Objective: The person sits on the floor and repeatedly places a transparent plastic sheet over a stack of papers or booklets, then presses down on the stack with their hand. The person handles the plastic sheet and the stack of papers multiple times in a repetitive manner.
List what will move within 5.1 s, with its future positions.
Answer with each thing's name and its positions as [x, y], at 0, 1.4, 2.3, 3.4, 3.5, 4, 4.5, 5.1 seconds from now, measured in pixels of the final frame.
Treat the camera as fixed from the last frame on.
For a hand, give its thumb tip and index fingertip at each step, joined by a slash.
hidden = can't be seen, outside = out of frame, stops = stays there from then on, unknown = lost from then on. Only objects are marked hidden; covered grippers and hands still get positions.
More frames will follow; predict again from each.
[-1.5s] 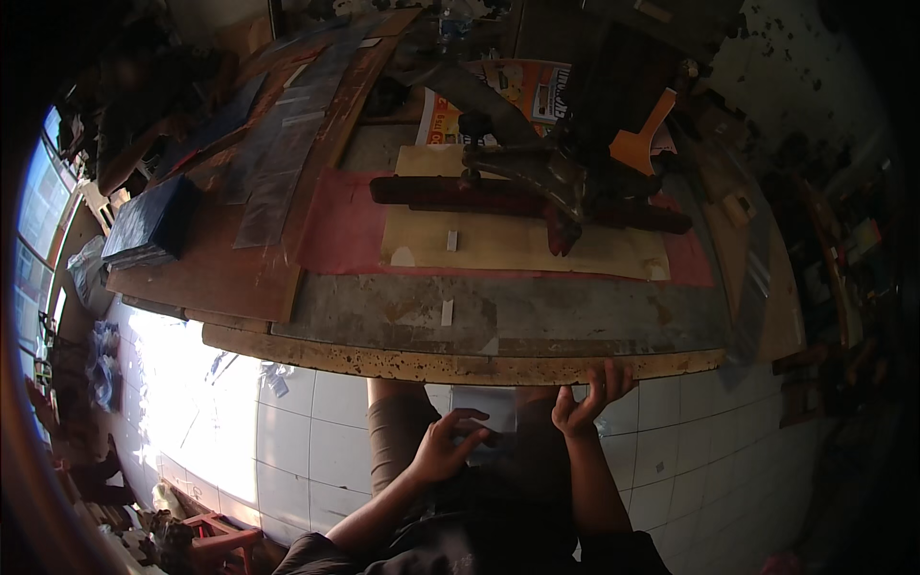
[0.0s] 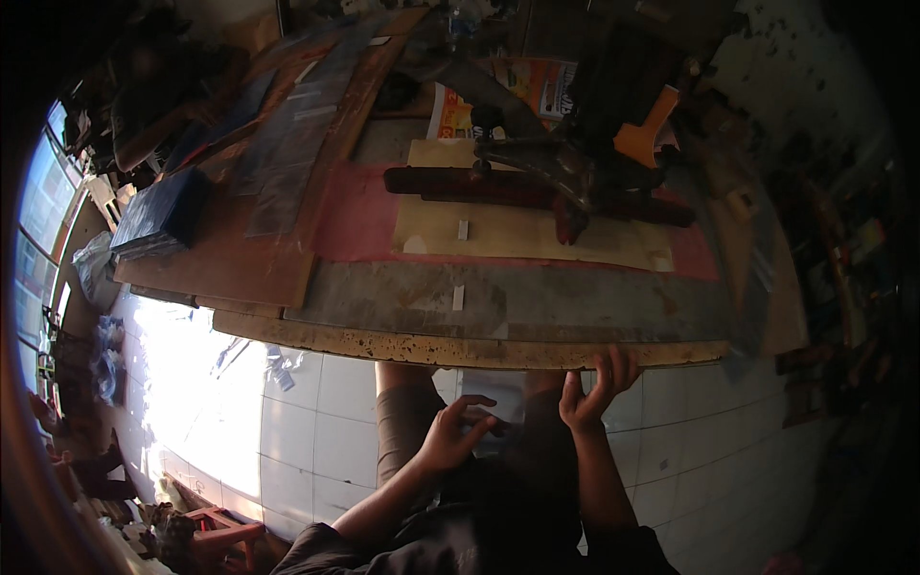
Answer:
right hand: [571, 377]/[595, 356] [516, 196]/[531, 165] [524, 197]/[526, 190] [508, 268]/[514, 231] [508, 266]/[514, 229] unknown

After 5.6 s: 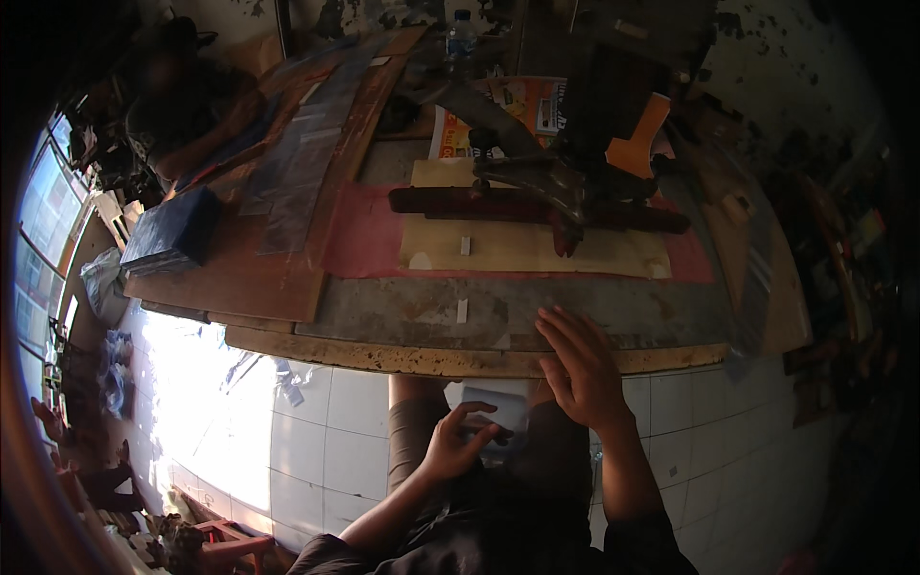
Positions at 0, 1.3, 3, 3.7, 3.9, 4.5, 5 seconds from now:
long transparent plastic strip: [496, 333] [497, 333] [511, 360] [524, 371] [533, 362] [573, 359] [590, 353]
left hand: [495, 429]/[491, 413] [496, 428]/[493, 413] [502, 428]/[500, 408] [512, 435]/[510, 415] [515, 435]/[513, 418] [523, 436]/[523, 421] [524, 431]/[524, 413]
right hand: [545, 361]/[544, 323] [555, 386]/[586, 369] [564, 367]/[572, 338] [537, 300]/[540, 258] [559, 307]/[573, 260] [614, 318]/[625, 272] [719, 299]/[650, 262]

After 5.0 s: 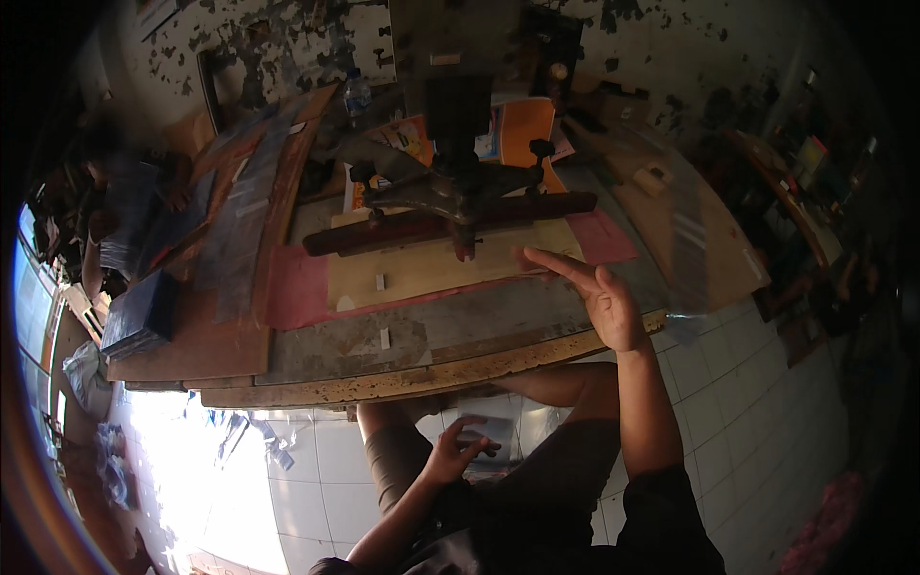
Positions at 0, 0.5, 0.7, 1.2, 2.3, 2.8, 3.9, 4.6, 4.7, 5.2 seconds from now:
long transparent plastic strip: [515, 352] [513, 358] [490, 378] [481, 414] [565, 369] [564, 368] [564, 366] [568, 365] [555, 367] [546, 399]
left hand: [486, 441]/[483, 424] [488, 439]/[484, 416] [482, 430]/[477, 408] [480, 426]/[479, 413] [504, 471]/[514, 451] [506, 474]/[514, 453] [511, 474]/[520, 450] [511, 475]/[521, 452] [505, 477]/[514, 456] [475, 492]/[475, 479]
right hand: [603, 266]/[530, 253] [635, 242]/[540, 225] [663, 339]/[553, 321] [509, 477]/[498, 475] [608, 302]/[643, 268] [594, 282]/[603, 255] [601, 269]/[601, 252] [606, 284]/[610, 281] [591, 334]/[594, 333] [486, 473]/[489, 470]

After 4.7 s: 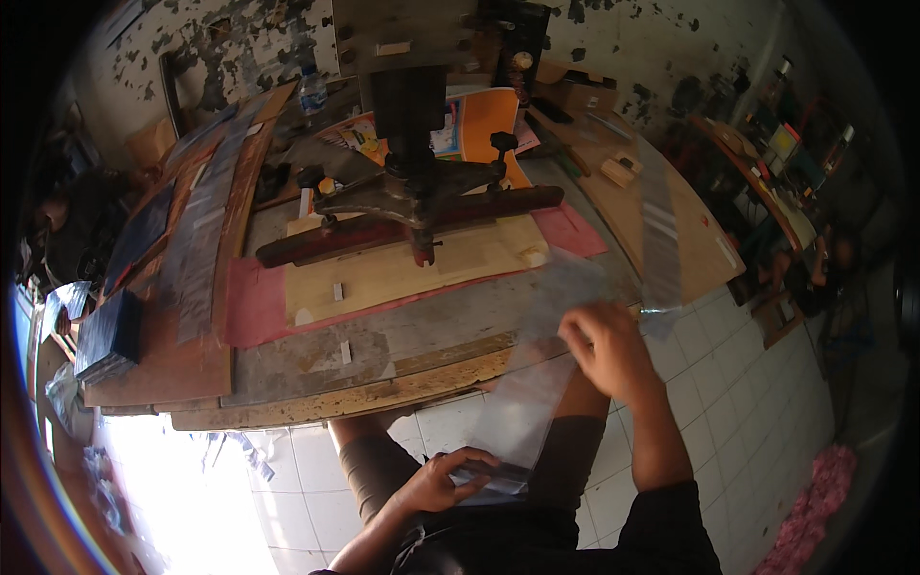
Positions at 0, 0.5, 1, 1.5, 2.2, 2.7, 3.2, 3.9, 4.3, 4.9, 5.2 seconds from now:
long transparent plastic strip: [535, 369] [526, 401] [441, 388] [401, 369] [407, 360] [406, 360] [414, 358] [413, 360] [405, 361] stops
left hand: [487, 484]/[496, 462] [458, 498]/[458, 484] [446, 448]/[417, 407] [436, 441]/[436, 435] [432, 454]/[429, 445] stops
right hand: [572, 336]/[575, 335] [468, 479]/[471, 476] [492, 550]/[476, 549] [386, 315]/[368, 294] [397, 322]/[395, 286] [394, 316]/[391, 280] unknown

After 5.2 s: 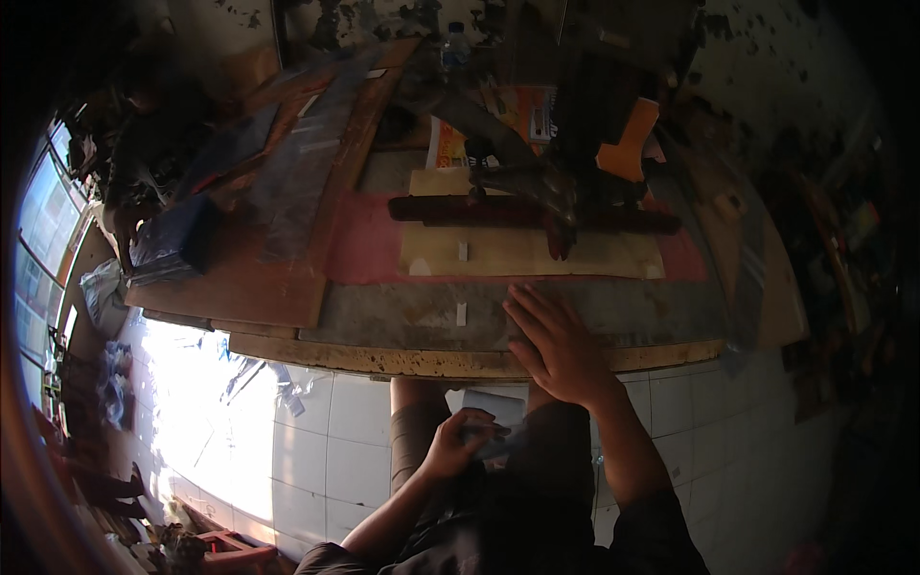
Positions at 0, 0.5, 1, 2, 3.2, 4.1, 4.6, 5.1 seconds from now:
left hand: [489, 435]/[488, 423] [489, 433]/[488, 419] [481, 435]/[484, 417] [480, 438]/[483, 413] [485, 425]/[475, 361] [492, 429]/[481, 371] [486, 428]/[479, 371] [482, 428]/[472, 368]
right hand: [515, 344]/[516, 304] [571, 387]/[592, 361] [574, 384]/[594, 363] [575, 379]/[596, 359] [510, 212]/[515, 190] [515, 246]/[512, 226] [506, 269]/[505, 238] [508, 262]/[508, 233]

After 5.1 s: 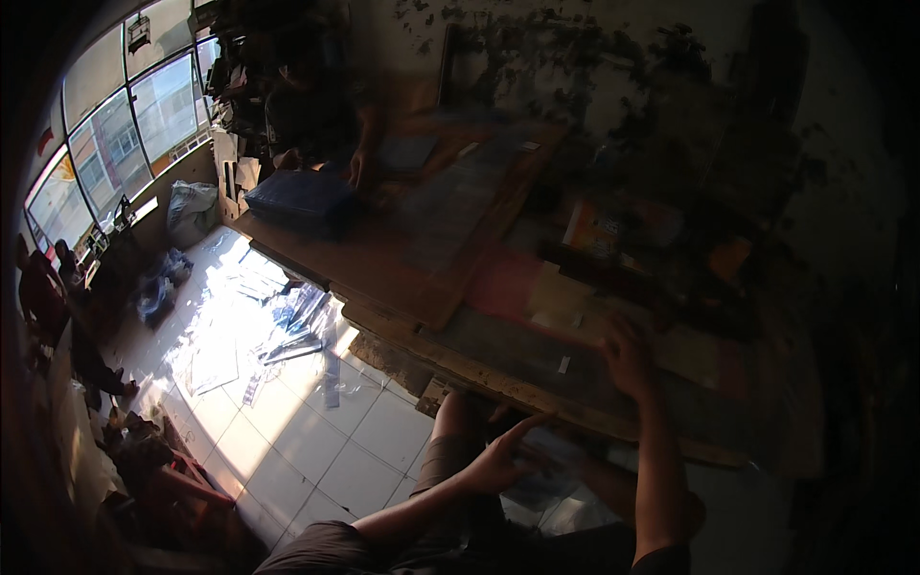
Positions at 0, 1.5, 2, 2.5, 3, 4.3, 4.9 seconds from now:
left hand: [536, 466]/[550, 412] [531, 480]/[525, 418] [530, 490]/[529, 429] [532, 483]/[530, 421] [533, 474]/[528, 413] [535, 471]/[529, 414] [538, 470]/[529, 404]
right hand: [603, 341]/[609, 318] [601, 363]/[610, 337] [606, 363]/[613, 336] [606, 364]/[612, 338] [601, 366]/[611, 339] [599, 366]/[609, 339] [614, 470]/[639, 450]

